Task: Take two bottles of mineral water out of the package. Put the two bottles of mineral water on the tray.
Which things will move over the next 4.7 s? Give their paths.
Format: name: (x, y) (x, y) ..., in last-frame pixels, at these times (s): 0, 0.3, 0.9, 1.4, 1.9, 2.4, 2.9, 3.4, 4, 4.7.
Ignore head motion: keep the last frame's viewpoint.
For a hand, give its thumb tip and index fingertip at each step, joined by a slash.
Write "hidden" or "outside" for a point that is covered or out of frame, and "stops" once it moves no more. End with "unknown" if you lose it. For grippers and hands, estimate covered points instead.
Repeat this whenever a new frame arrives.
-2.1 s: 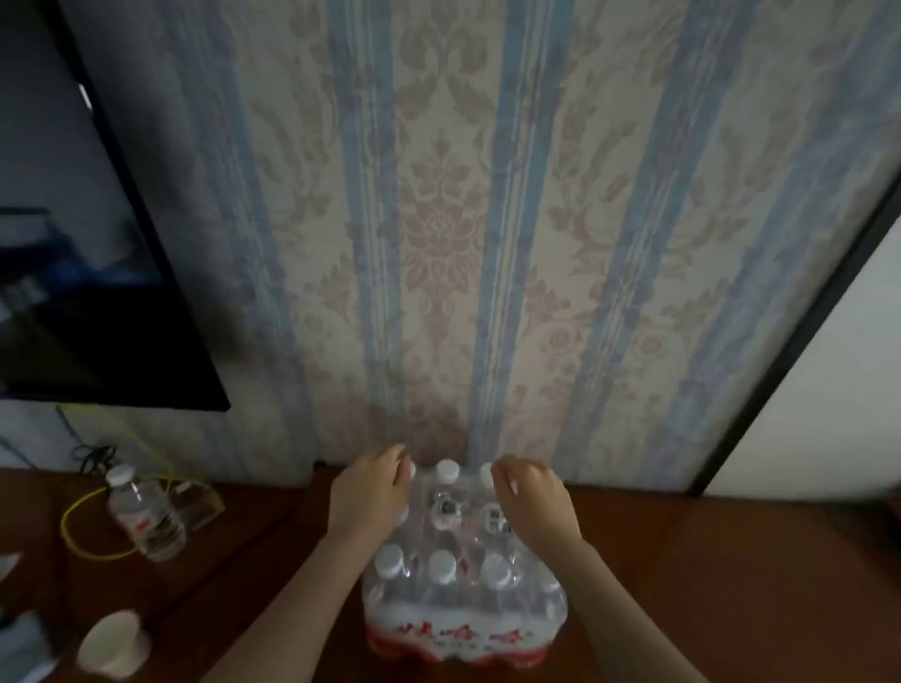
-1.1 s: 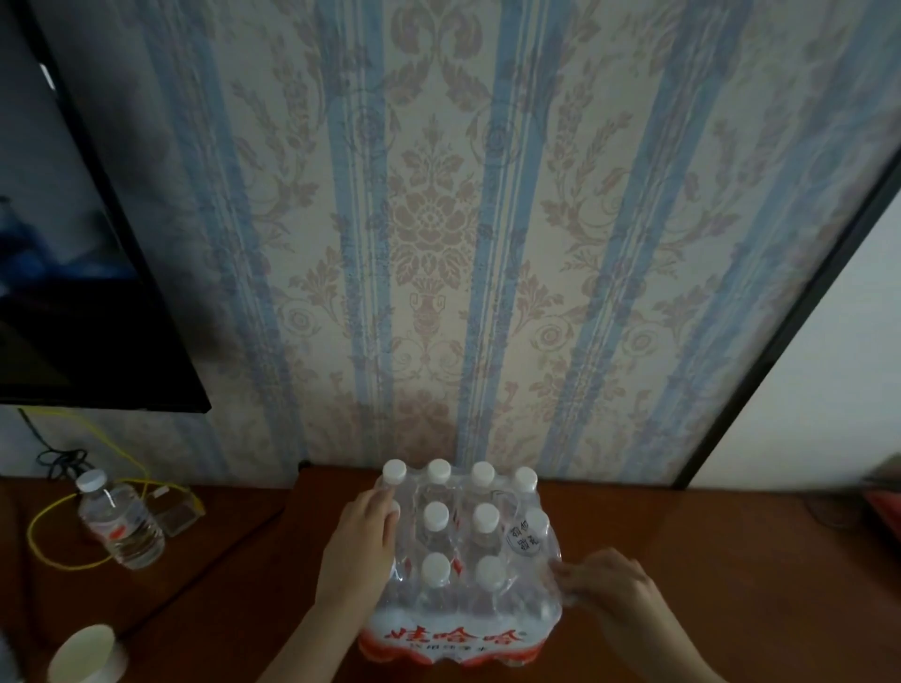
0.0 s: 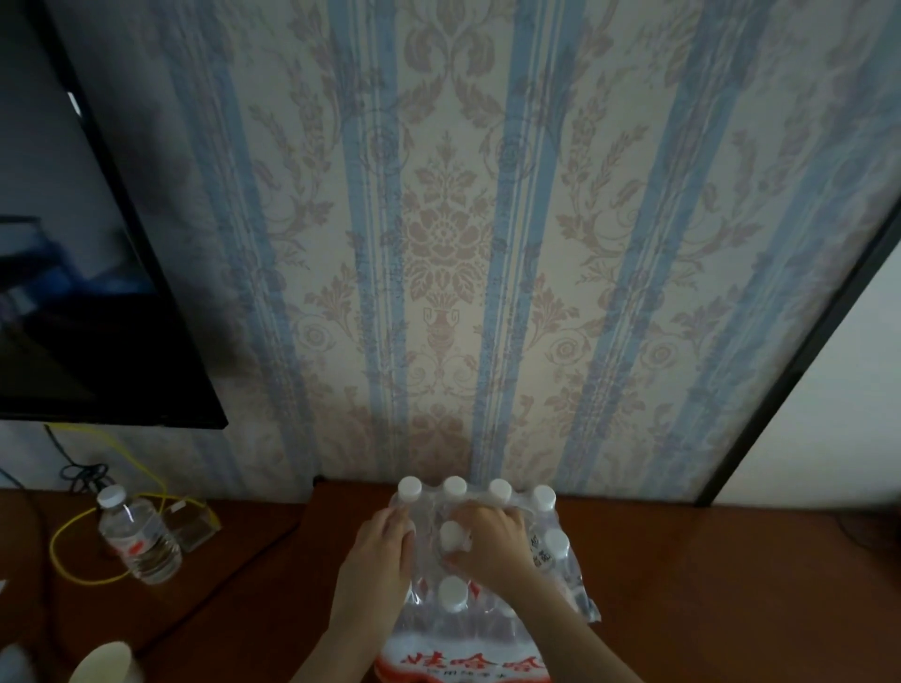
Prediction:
clear water bottle with white cap: (453, 562) (455, 546) (481, 463) (406, 471) (391, 473) (384, 448) (480, 437) (802, 512) outside outside
clear water bottle with white cap: (501, 563) (501, 563) (501, 563) (497, 562) (496, 555) (530, 424) (574, 473) outside hidden outside
left hand: (412, 523)/(411, 493) (416, 565)/(416, 532) (498, 483)/(488, 462) (414, 462)/(416, 456) (402, 466)/(399, 461) (396, 438)/(404, 443) (495, 432)/(496, 428) (840, 533)/(800, 490) outside outside
right hand: (448, 545)/(447, 519) (451, 519)/(455, 495) (493, 377)/(492, 366) (497, 561)/(496, 520) (479, 546)/(494, 516) (574, 332)/(555, 340) (588, 355)/(570, 394) outside unknown

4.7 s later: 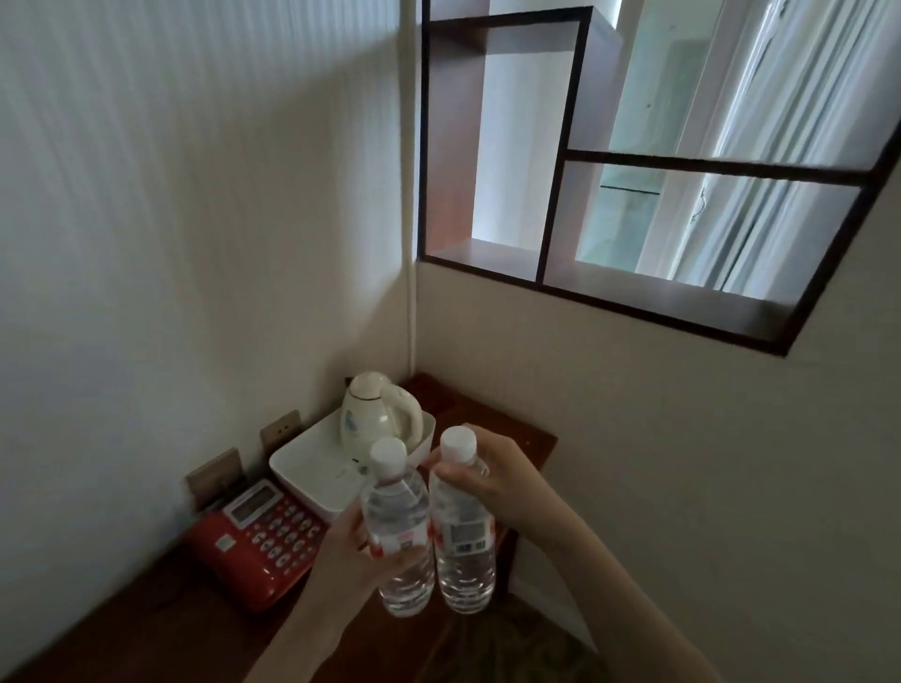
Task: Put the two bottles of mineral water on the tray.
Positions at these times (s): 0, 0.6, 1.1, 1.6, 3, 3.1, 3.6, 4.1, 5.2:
clear water bottle with white cap: (398, 532) (440, 480) (421, 500) (404, 513) (419, 498) (417, 487) (335, 403) (299, 428) (295, 434)
clear water bottle with white cap: (463, 527) (495, 439) (460, 465) (445, 470) (445, 468) (442, 459) (363, 384) (326, 404) (323, 414)
left hand: (420, 563)/(403, 505) (466, 488)/(428, 453) (437, 493)/(417, 483) (420, 501)/(392, 497) (409, 467)/(397, 461) (407, 453)/(395, 453) (331, 378)/(319, 377) (278, 409)/(274, 383) (273, 417)/(275, 395)
right hand: (433, 465)/(431, 451) (466, 427)/(458, 416) (440, 458)/(433, 448) (426, 463)/(420, 453) (423, 454)/(417, 445) (419, 442)/(410, 435) (344, 368)/(343, 359) (309, 388)/(306, 380) (309, 401)/(301, 390)

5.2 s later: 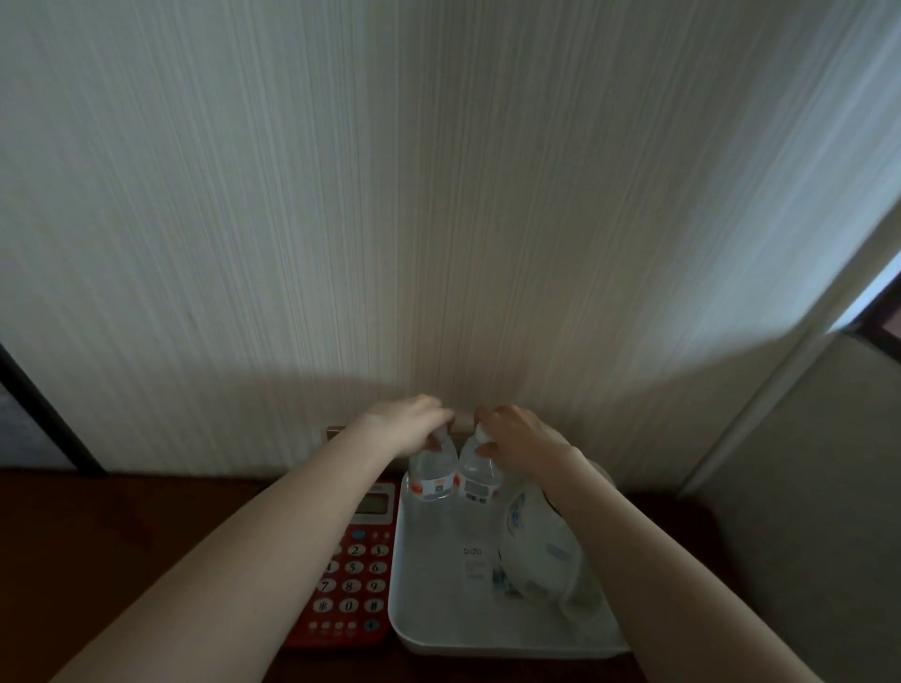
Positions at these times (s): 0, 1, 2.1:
left hand: (423, 436)/(451, 407) (439, 433)/(438, 423) (431, 451)/(420, 431)
right hand: (477, 447)/(482, 424) (457, 431)/(486, 418) (515, 430)/(508, 436)

